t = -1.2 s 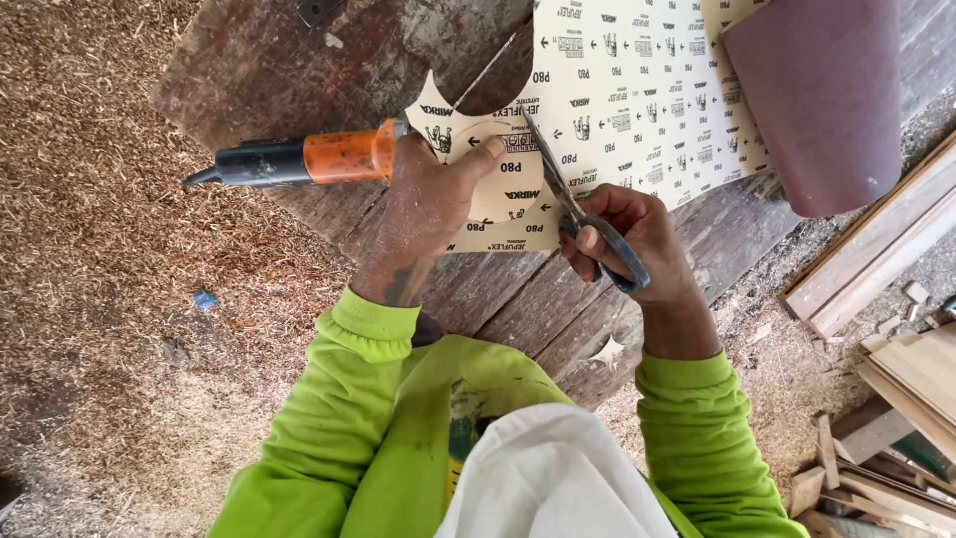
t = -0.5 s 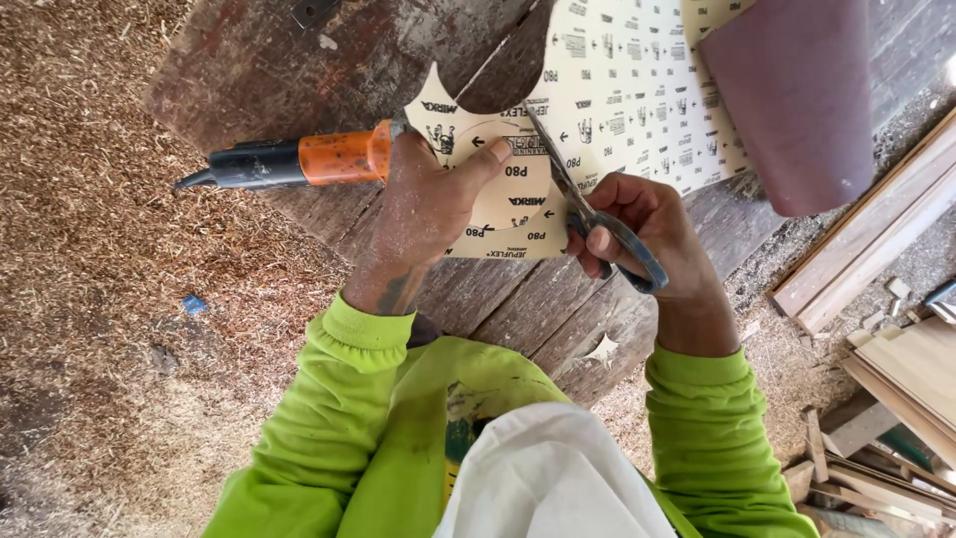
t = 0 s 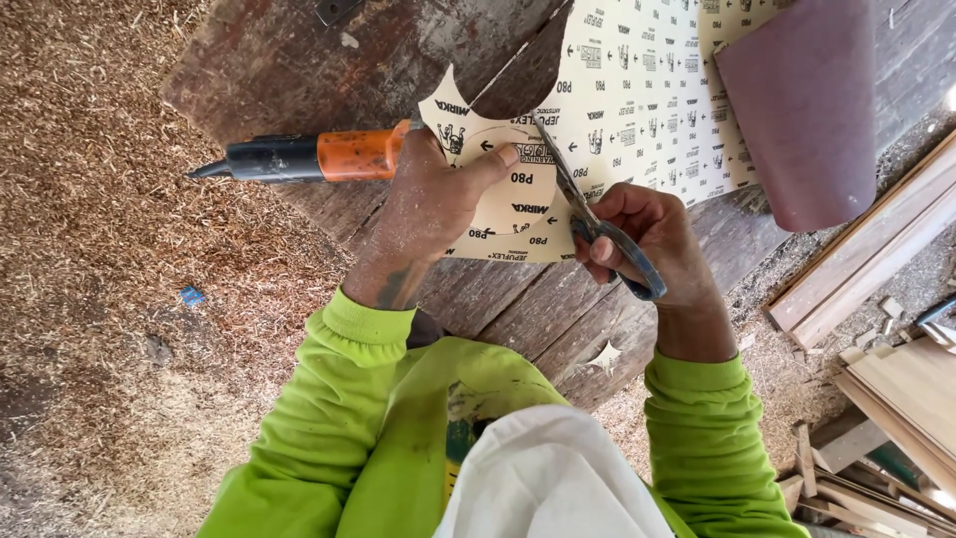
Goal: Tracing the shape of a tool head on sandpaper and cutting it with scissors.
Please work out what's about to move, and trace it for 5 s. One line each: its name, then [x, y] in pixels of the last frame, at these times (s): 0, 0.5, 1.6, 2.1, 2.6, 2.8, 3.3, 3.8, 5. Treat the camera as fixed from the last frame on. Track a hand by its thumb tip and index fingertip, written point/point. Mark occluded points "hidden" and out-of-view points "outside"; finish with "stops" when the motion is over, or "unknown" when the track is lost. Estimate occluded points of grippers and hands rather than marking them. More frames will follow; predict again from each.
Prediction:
scissors with dark handles: [584, 214] [586, 213] [577, 211] [573, 209] [579, 213] [579, 213] [579, 215] [578, 217] [593, 236]
maroon sandpaper sheet with printed cream backing: [657, 114] [661, 116] [643, 117] [643, 118] [644, 122] [643, 121] [642, 125] [647, 129] [713, 158]
left hand: [513, 153]/[508, 140] [517, 165]/[502, 165] [504, 152]/[507, 148] [504, 152]/[508, 150] [510, 157]/[508, 155] [511, 158]/[508, 161] [510, 159]/[501, 154] [517, 169]/[504, 173] [550, 162]/[544, 169]
right hand: [596, 241]/[591, 231] [606, 250]/[588, 221] [589, 248]/[580, 216] [587, 246]/[582, 215] [584, 250]/[581, 211] [589, 252]/[584, 215] [587, 256]/[587, 217] [588, 256]/[584, 217] [589, 272]/[589, 242]

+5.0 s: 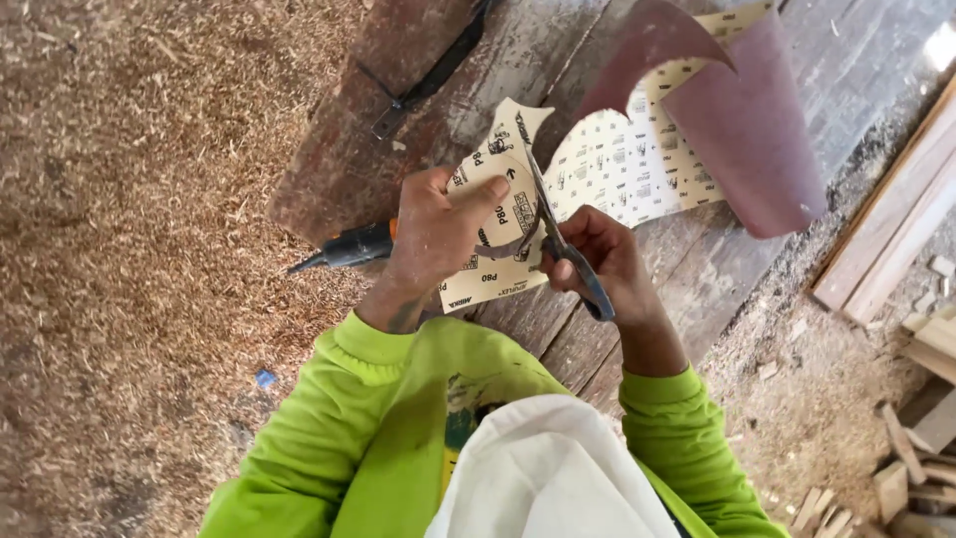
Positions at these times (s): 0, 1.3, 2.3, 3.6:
scissors with dark handles: [557, 238] [632, 293] [636, 303] [627, 298]
maroon sandpaper sheet with printed cream backing: [639, 149] [733, 212] [747, 220] [737, 203]
left hand: [503, 181]/[503, 189] [598, 233]/[602, 227] [604, 250]/[612, 249] [591, 234]/[593, 224]
right hand: [557, 268]/[559, 245] [631, 323]/[627, 292] [639, 345]/[633, 305] [627, 328]/[630, 297]

